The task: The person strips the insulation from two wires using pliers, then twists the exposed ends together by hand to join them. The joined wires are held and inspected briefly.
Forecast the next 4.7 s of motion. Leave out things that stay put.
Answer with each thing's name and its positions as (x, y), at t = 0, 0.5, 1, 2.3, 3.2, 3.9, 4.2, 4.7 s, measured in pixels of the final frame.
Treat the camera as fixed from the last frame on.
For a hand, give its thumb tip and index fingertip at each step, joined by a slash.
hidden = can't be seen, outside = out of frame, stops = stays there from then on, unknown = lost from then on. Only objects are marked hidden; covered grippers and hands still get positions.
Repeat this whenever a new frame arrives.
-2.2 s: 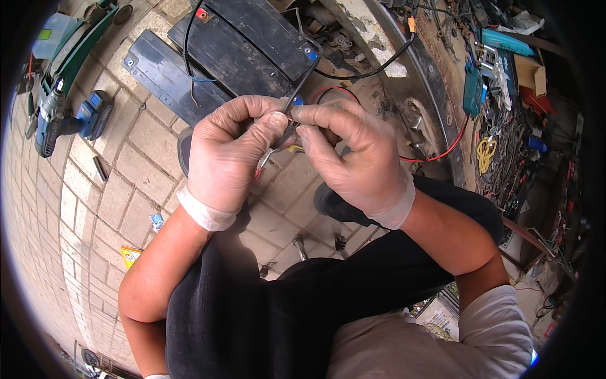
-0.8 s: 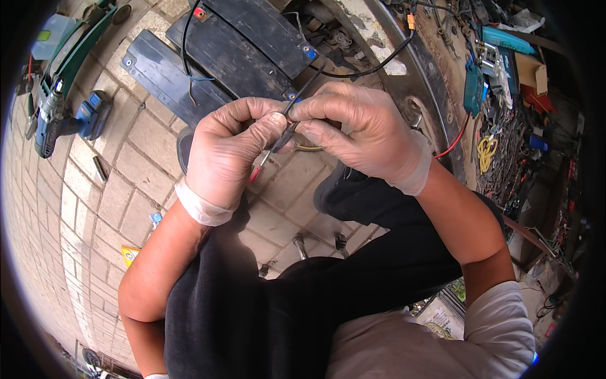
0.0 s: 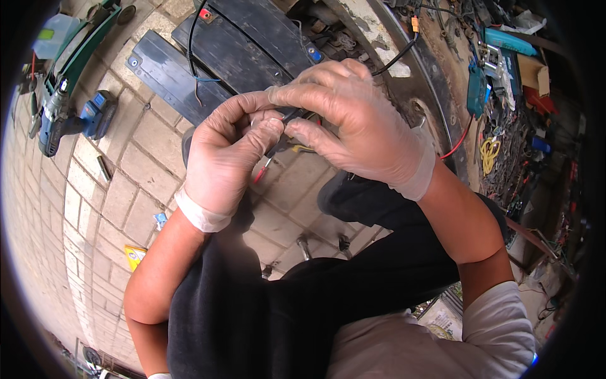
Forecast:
thin black wire: (301, 112) (299, 63) (293, 70) (272, 63) (263, 68) (257, 64) (287, 45) (287, 45)
black connector cable with red and white wires: (276, 140) (258, 124) (253, 119) (244, 125) stops
yellow-handled pliers: (301, 149) (301, 149) (301, 149) (337, 123) (329, 129) (329, 125) (330, 127) (348, 123)
red test lead: (445, 155) (445, 155) (445, 155) (350, 158) (423, 157) stops
left hand: (274, 123)/(273, 99) (259, 129)/(266, 114) (256, 129)/(267, 106) (267, 122)/(269, 111) (267, 117)/(268, 110) (264, 120)/(264, 113) stops
right hand: (300, 117)/(291, 100) (276, 116)/(261, 96) (308, 151)/(306, 139) (374, 158)/(351, 132) (353, 164)/(340, 130) (347, 160)/(342, 126) (348, 164)/(343, 130) (344, 171)/(339, 159)

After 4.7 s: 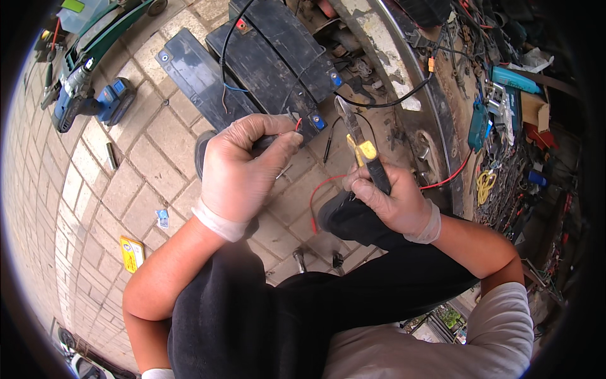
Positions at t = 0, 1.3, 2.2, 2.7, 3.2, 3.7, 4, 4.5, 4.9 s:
thin black wire: (292, 85) (292, 85) (292, 85) (292, 85) (292, 85) (292, 85) (292, 85) (315, 81) (316, 80)
black connector cable with red and white wires: (269, 141) (263, 142) (269, 135) (267, 133) (269, 130) (272, 132) (276, 132) (254, 132) (256, 136)
yellow-handled pliers: (363, 148) (305, 177) stops
left hand: (292, 140)/(291, 132) (274, 151)/(280, 119) (271, 139)/(274, 126) (270, 138)/(271, 118) (273, 141)/(269, 114) (281, 140)/(277, 114) (274, 131)/(277, 122) (267, 123)/(265, 121) (265, 120)/(263, 122)
right hand: (353, 190)/(349, 179) (299, 162)/(299, 135) (289, 131)/(292, 120) (291, 128)/(290, 120) (291, 126)/(289, 120) (292, 128)/(295, 120) (287, 135)/(291, 128) (276, 131)/(283, 129) (278, 125)/(280, 121)

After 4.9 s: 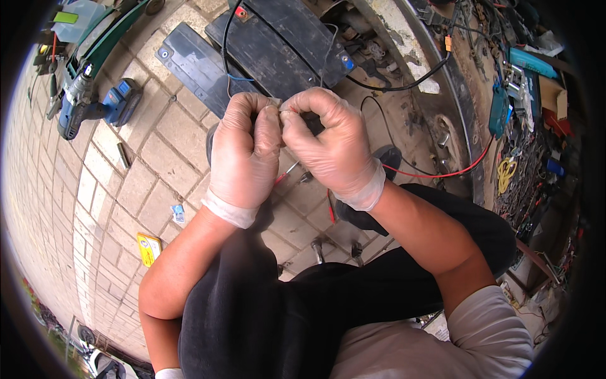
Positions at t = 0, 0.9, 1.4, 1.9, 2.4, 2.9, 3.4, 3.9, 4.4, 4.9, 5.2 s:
thin black wire: (324, 64) (319, 69) (309, 80) (312, 79) (335, 61) (336, 66) (336, 70) (338, 69) (341, 64) (338, 65) (338, 91)
black connector cable with red and white wires: (264, 127) (270, 134) (267, 142) (264, 140) (264, 145) (260, 149) (257, 146) (257, 145) (265, 147) (276, 139) (288, 144)
left hand: (271, 110)/(270, 112) (278, 143)/(278, 123) (275, 141)/(279, 144) (281, 144)/(280, 132) (283, 149)/(281, 135) (281, 151)/(281, 143) (278, 143)/(283, 135) (278, 144)/(277, 129) (284, 148)/(288, 135) (274, 137)/(284, 117) (281, 145)/(293, 128)
right hand: (286, 115)/(288, 110) (294, 138)/(290, 123) (296, 141)/(290, 132) (294, 145)/(285, 126) (303, 136)/(301, 130) (305, 142)/(298, 135) (302, 141)/(298, 136) (305, 141)/(304, 133) (309, 142)/(302, 133) (309, 130)/(303, 122) (335, 137)/(337, 125)

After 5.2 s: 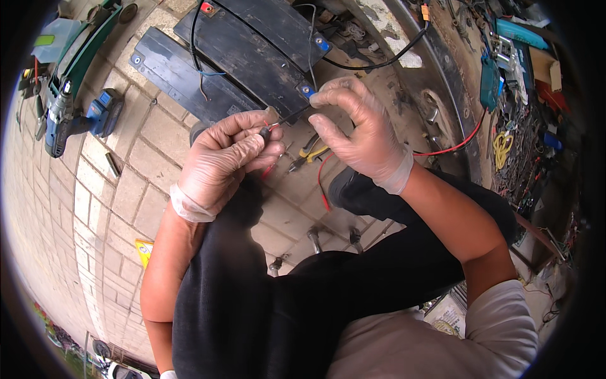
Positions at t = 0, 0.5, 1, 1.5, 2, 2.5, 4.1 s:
thin black wire: (312, 74) (301, 71) (293, 72) (283, 64) (292, 61) (302, 59) hidden
black connector cable with red and white wires: (264, 135) (273, 147) (271, 144) (267, 131) (261, 122) (255, 118) hidden
left hand: (256, 136)/(268, 118) (272, 156)/(277, 123) (269, 152)/(273, 115) (262, 137)/(263, 112) (259, 133)/(262, 103) (253, 130)/(255, 110) (286, 295)/(282, 290)
right hand: (313, 122)/(314, 109) (279, 164)/(291, 129) (294, 133)/(283, 121) (282, 119)/(272, 96) (276, 117)/(267, 91) (277, 111)/(271, 92) (509, 208)/(511, 194)

